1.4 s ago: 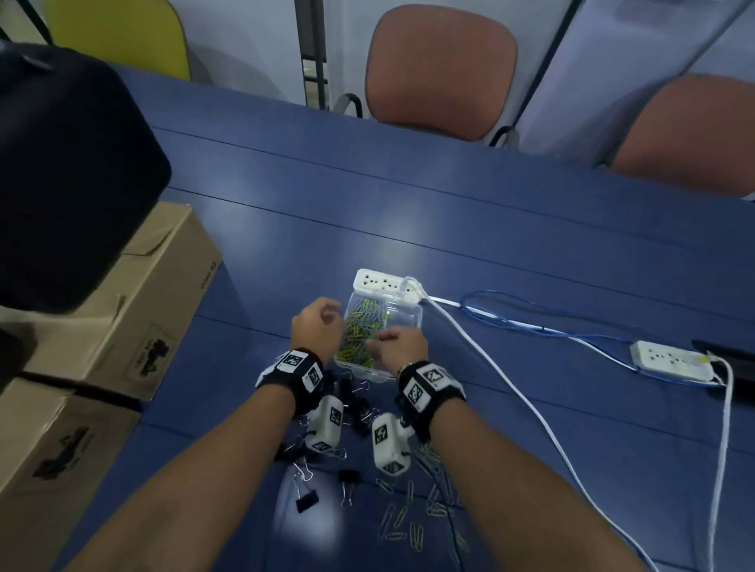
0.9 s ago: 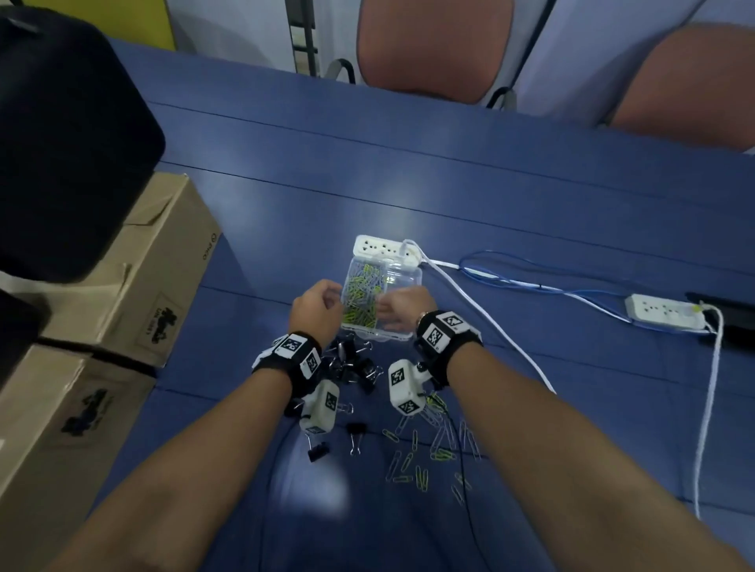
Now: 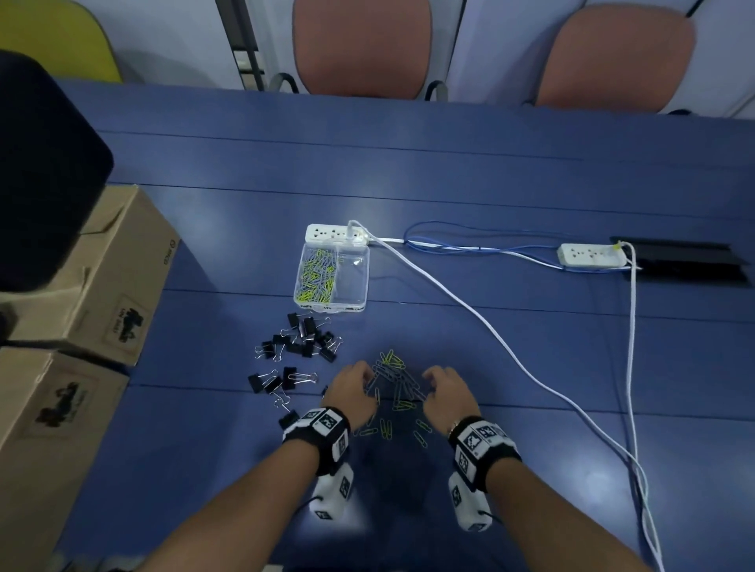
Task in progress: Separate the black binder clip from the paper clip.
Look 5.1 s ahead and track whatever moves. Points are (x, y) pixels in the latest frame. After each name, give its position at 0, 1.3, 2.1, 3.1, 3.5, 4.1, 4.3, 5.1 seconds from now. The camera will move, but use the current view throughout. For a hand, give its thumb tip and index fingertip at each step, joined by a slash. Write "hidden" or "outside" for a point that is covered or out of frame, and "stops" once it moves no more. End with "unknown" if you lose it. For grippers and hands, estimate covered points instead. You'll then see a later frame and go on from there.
bunch of green and silver paper clips: (398, 395) (397, 370) (396, 363) (389, 363) (389, 363) (389, 363) (389, 363) (395, 373)
left hand: (370, 401)/(371, 381) (382, 401)/(387, 395) (383, 376)/(384, 366) (365, 345)/(361, 348) (313, 278)/(312, 279) (297, 275)/(296, 277) (325, 273)/(319, 283) (385, 395)/(382, 361)
right hand: (432, 396)/(425, 378) (410, 390)/(412, 394) (409, 382)/(413, 375) (416, 369)/(418, 371) (371, 306)/(370, 308) (318, 279)/(318, 276) (348, 273)/(345, 274) (407, 394)/(406, 366)

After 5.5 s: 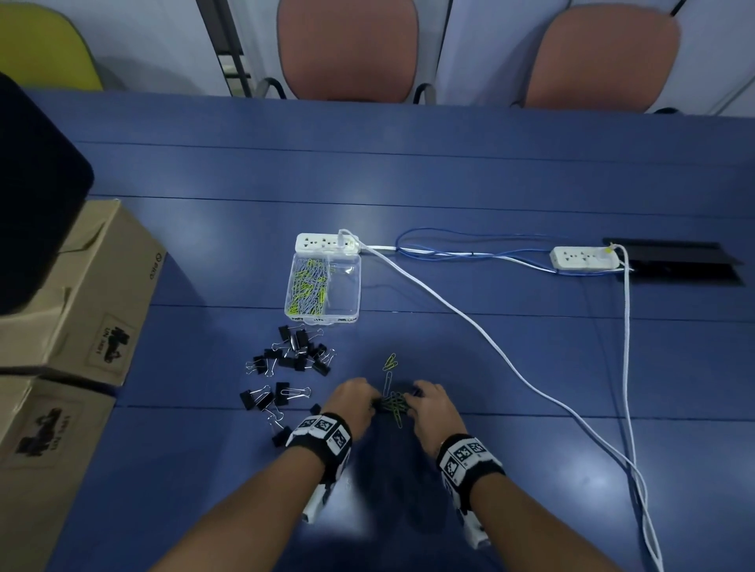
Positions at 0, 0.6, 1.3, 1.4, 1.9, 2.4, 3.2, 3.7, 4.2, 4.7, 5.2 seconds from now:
bunch of green and silver paper clips: (394, 402) (396, 406) (393, 411) (393, 411) (393, 411) (393, 411) (393, 411) (397, 413) (394, 414) (388, 416) (383, 419)
left hand: (367, 406)/(375, 402) (361, 405)/(370, 400) (358, 415)/(365, 400) (356, 414)/(364, 397) (318, 313)/(325, 319) (322, 296)/(310, 290) (310, 310)/(312, 308) (385, 390)/(388, 356) (372, 414)/(388, 387) (363, 419)/(373, 413) (358, 428)/(369, 421)
right hand: (420, 425)/(407, 411) (420, 433)/(412, 418) (425, 416)/(415, 413) (426, 412)/(419, 411) (391, 362)/(392, 363) (341, 299)/(345, 301) (366, 283)/(362, 290) (452, 427)/(444, 418) (420, 408)/(409, 406) (392, 446)/(398, 415) (387, 434)/(383, 393)

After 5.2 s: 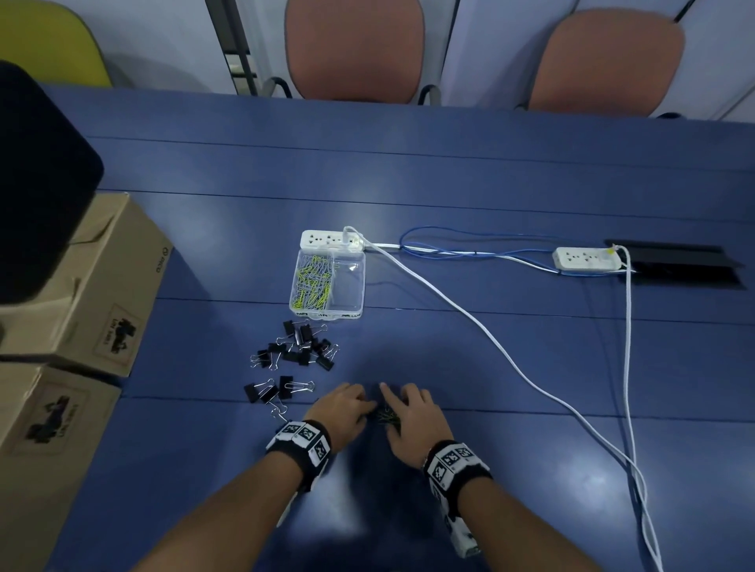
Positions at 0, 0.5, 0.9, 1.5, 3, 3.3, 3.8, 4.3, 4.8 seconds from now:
bunch of green and silver paper clips: (385, 414) (385, 417) (384, 415) (386, 412) (414, 416) (414, 420) hidden hidden hidden
left hand: (361, 422)/(371, 416) (345, 426)/(367, 400) (350, 422)/(355, 423) (357, 420)/(360, 418) (357, 413)/(356, 410) (362, 401)/(368, 398) (368, 420)/(351, 424) (344, 437)/(347, 436) (358, 425)/(352, 424)
right hand: (389, 429)/(385, 389) (403, 428)/(395, 399) (409, 443)/(399, 435) (412, 422)/(405, 421) (410, 416)/(412, 411) (412, 411)/(407, 402) (396, 420)/(426, 430) (403, 448)/(405, 448) (391, 451)/(399, 441)

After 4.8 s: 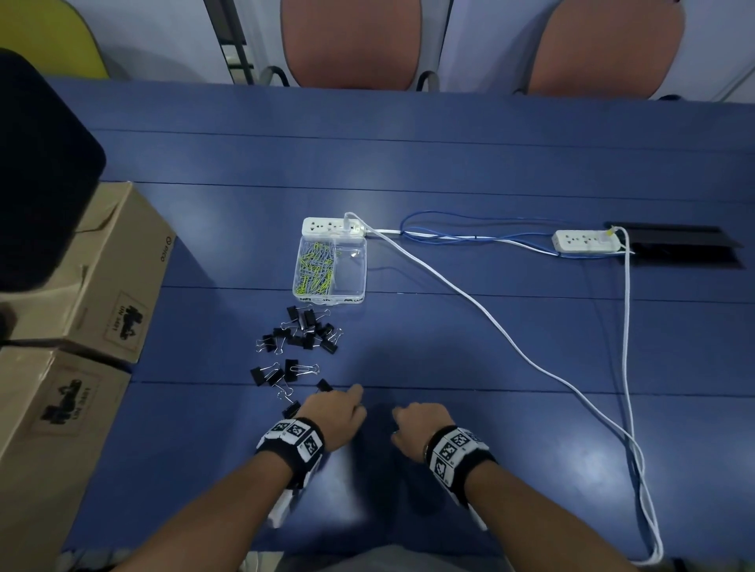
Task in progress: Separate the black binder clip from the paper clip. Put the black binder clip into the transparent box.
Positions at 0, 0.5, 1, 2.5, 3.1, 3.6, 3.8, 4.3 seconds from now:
bunch of green and silver paper clips: hidden (399, 349) (363, 288) hidden hidden hidden hidden hidden
bunch of black binder clips: (302, 331) (302, 331) (302, 331) (302, 331) (313, 339) (322, 354) (321, 355) (303, 343)
left hand: (363, 404)/(357, 403) (340, 331)/(325, 341) (319, 296)/(314, 306) (268, 258)/(278, 271) (303, 348)/(309, 340) (298, 363)/(304, 357) (297, 360)/(304, 355) (302, 349)/(313, 340)
right hand: (396, 428)/(403, 419) (386, 341)/(395, 348) (356, 275)/(354, 280) (310, 240)/(313, 236) (335, 355)/(322, 327) (344, 365)/(336, 339) (350, 362)/(342, 349) (364, 345)/(358, 346)

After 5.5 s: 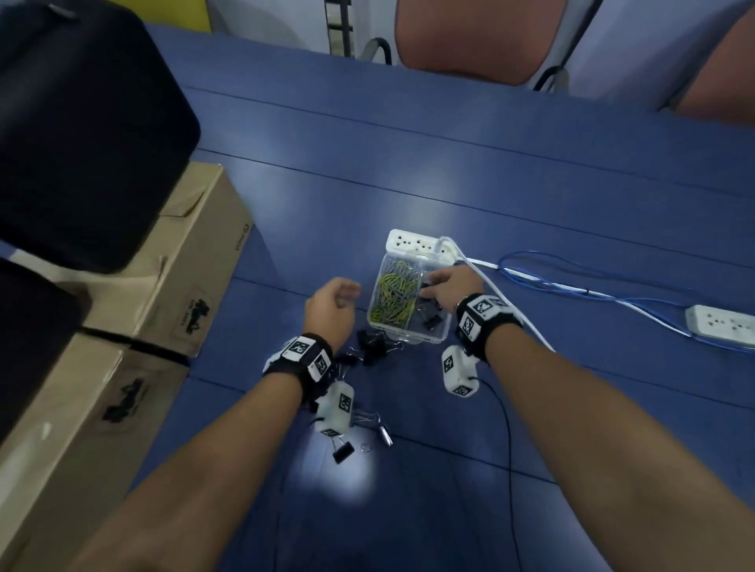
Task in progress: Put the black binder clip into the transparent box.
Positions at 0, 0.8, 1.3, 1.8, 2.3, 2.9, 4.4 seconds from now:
bunch of black binder clips: (373, 347) (349, 355) (346, 358) (337, 361) (333, 361) (390, 298) hidden
left hand: (343, 305)/(359, 293) (344, 371)/(346, 351) (340, 374)/(341, 362) (340, 374)/(339, 362) (340, 375)/(339, 363) (397, 313)/(394, 301) (349, 322)/(354, 319)
right hand: (419, 294)/(424, 282) (366, 375)/(352, 331) (376, 373)/(362, 350) (384, 384)/(371, 370) (400, 401)/(398, 390) (420, 384)/(426, 384) (445, 281)/(443, 279)

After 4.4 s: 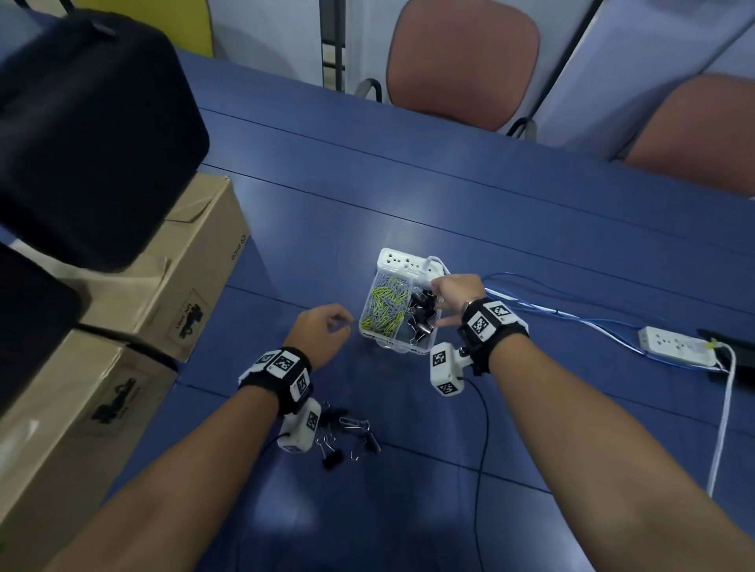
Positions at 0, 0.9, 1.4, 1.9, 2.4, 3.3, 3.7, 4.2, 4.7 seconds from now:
bunch of black binder clips: (343, 434) (323, 436) (321, 445) (321, 445) hidden hidden (388, 348) (432, 303) (426, 308)
black binder clip: hidden (347, 422) (350, 442) (353, 451) (362, 445) (377, 433) (431, 374) (473, 317) (466, 300)
left hand: (345, 329)/(351, 326) (308, 431)/(308, 413) (311, 409)/(309, 403) (314, 429)/(317, 411) (297, 421)/(300, 409) (330, 452)/(313, 433) (404, 359)/(377, 354) (442, 307)/(430, 292) (437, 325)/(436, 290)
right hand: (435, 293)/(433, 293) (362, 452)/(341, 422) (366, 452)/(346, 429) (367, 456)/(350, 439) (374, 464)/(357, 441) (381, 438)/(363, 429) (428, 381)/(427, 368) (473, 325)/(475, 312) (456, 305)/(461, 294)

